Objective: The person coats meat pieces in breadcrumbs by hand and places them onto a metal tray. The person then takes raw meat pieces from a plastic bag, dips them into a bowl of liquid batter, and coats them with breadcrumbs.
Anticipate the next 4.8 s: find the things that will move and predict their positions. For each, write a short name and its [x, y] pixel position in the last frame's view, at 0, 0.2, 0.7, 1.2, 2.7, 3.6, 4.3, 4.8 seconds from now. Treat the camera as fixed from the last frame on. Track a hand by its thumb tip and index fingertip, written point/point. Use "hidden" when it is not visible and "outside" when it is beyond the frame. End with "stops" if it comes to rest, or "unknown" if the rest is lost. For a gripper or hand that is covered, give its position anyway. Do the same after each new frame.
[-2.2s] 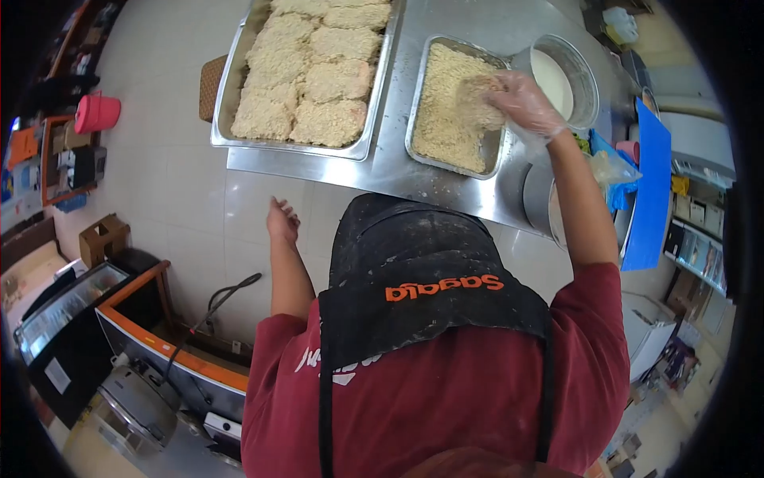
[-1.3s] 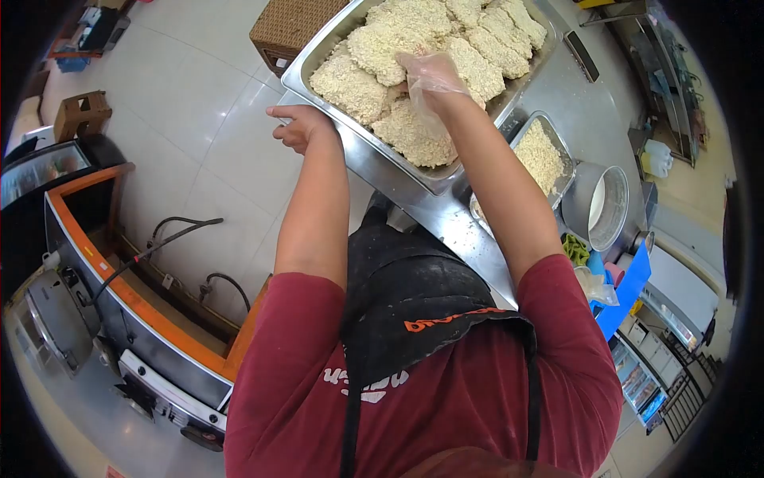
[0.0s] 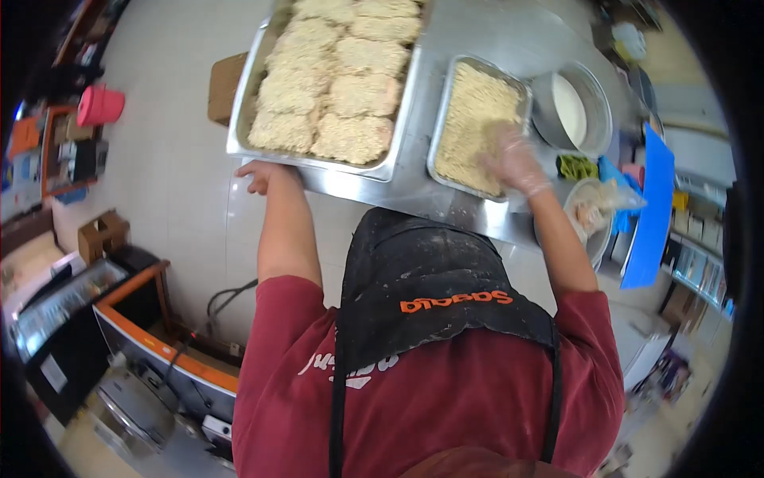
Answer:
blue plastic bag of breadcrumbs: [620, 191] [620, 191] [620, 191] [620, 191] [683, 259] [551, 196] [532, 218] [539, 206]
left hand: [236, 176]/[258, 184] [238, 174]/[256, 183] [240, 175]/[257, 181] [234, 159]/[246, 171] [631, 256]/[632, 189] [526, 168]/[535, 191] [528, 208]/[520, 211] [525, 215]/[514, 190]
right hand: [487, 142]/[493, 120] [484, 155]/[491, 136] [505, 107]/[502, 102] [592, 186]/[590, 176] [717, 280]/[714, 260] [560, 111]/[559, 127] [559, 157]/[548, 164] [592, 204]/[575, 194]

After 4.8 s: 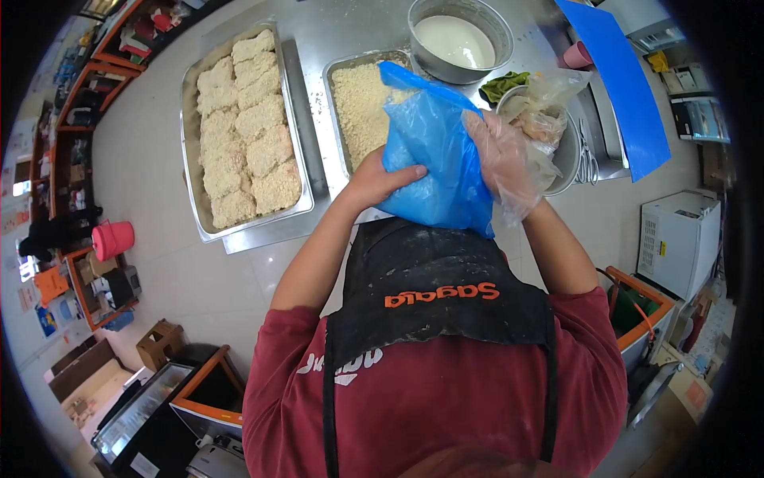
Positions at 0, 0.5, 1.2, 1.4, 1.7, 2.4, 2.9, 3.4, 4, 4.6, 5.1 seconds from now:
blue plastic bag of breadcrumbs: [437, 153] [572, 86] [590, 99] [586, 101] [591, 97] stops
clear plastic meat bag: [543, 110] [543, 110] [543, 110] [543, 110] [543, 110] [530, 138] [530, 138] [524, 150] [537, 148] [549, 141] [561, 144]
raw meat piece: hidden hidden hidden hidden hidden hidden hidden hidden hidden [564, 137] [584, 138]
left hand: [425, 171]/[417, 153] [538, 98]/[507, 42] [388, 205]/[384, 208] [368, 236]/[367, 240] [340, 251]/[337, 257] [334, 281]/[330, 289] [374, 290]/[371, 297] [401, 267]/[396, 272] [415, 275]/[411, 275] [422, 279]/[417, 277] [416, 271]/[410, 269]
right hand: [467, 116]/[454, 118] [641, 134]/[638, 121] [613, 100]/[612, 99] [612, 105]/[612, 113] [475, 109]/[464, 95] [542, 128]/[544, 127] [540, 148]/[539, 143] [535, 162]/[532, 159] [547, 189]/[544, 184] [558, 143]/[557, 138] [587, 126]/[578, 111]

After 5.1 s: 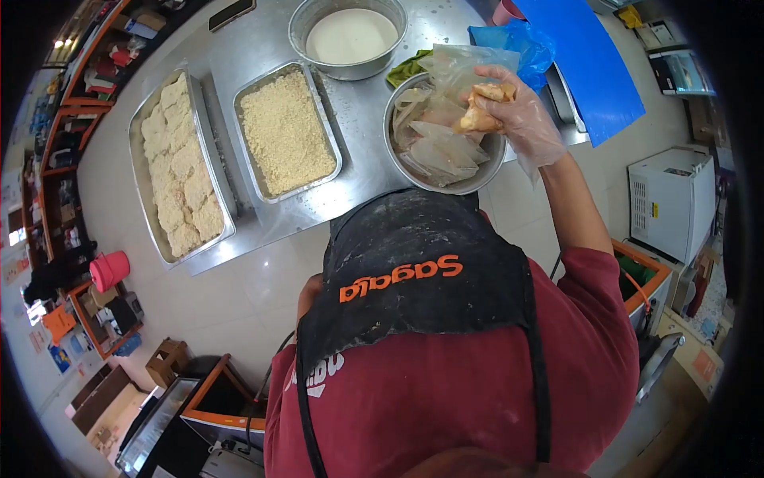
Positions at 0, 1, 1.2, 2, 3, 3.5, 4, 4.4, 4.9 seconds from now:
raw meat piece: [482, 109] [438, 127] [436, 119] [445, 122] [440, 128] [449, 131] [442, 117] [441, 121] [430, 118]
right hand: [479, 94]/[473, 78] [445, 123]/[443, 105] [434, 116]/[449, 99] [455, 104]/[460, 107] [455, 151]/[442, 139] [451, 133]/[453, 134] [459, 94]/[457, 103] [453, 117]/[457, 111] [436, 128]/[432, 121]

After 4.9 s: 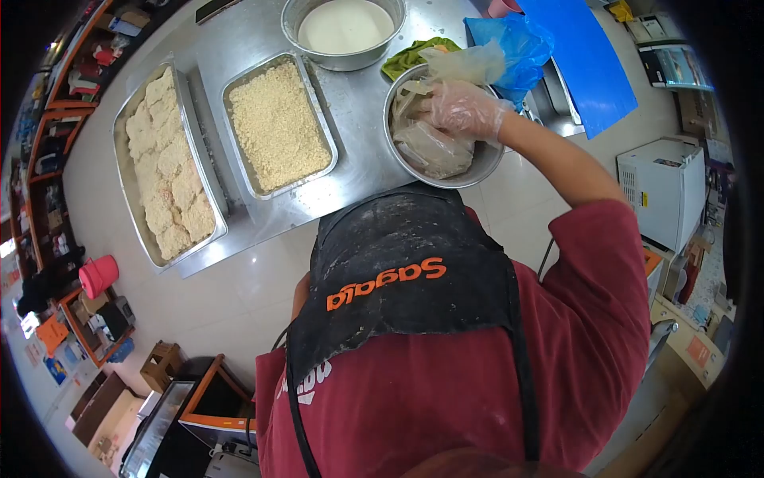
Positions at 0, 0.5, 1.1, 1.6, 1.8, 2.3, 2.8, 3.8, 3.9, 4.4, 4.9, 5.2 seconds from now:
raw meat piece: [430, 110] [456, 105] [450, 108] [469, 98] [470, 80] outside [334, 37] [335, 43] [334, 44] [333, 44] [339, 26] [366, 27]
right hand: [435, 120]/[432, 113] [458, 91]/[465, 100] [455, 104]/[463, 99] [471, 85]/[480, 96] [475, 62]/[487, 76] outside [353, 29]/[353, 27] [339, 23]/[346, 20] [335, 33]/[344, 29] [326, 44]/[343, 36] [347, 15]/[362, 11] [368, 21]/[371, 17]

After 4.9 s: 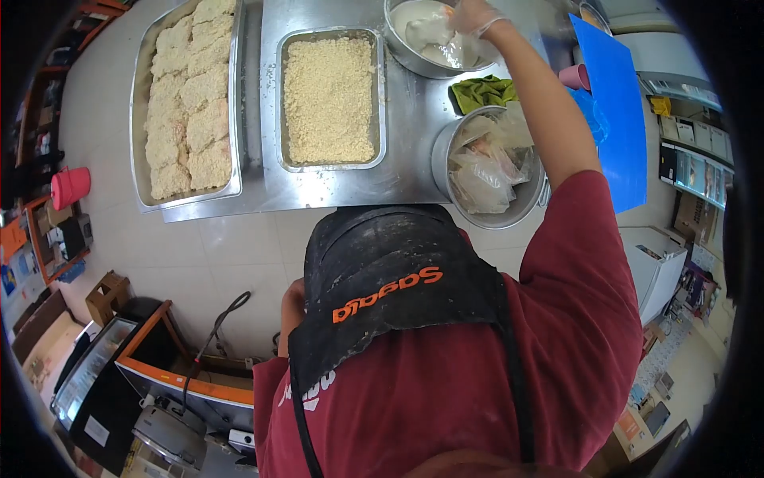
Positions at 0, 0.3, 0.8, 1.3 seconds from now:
raw meat piece: [431, 29] [453, 40] [449, 6] [458, 11]
left hand: [318, 293]/[319, 284] [317, 289]/[319, 280] [303, 257]/[303, 261] [280, 261]/[284, 265]
right hand: [446, 23]/[459, 25] [458, 37]/[461, 33] outside outside

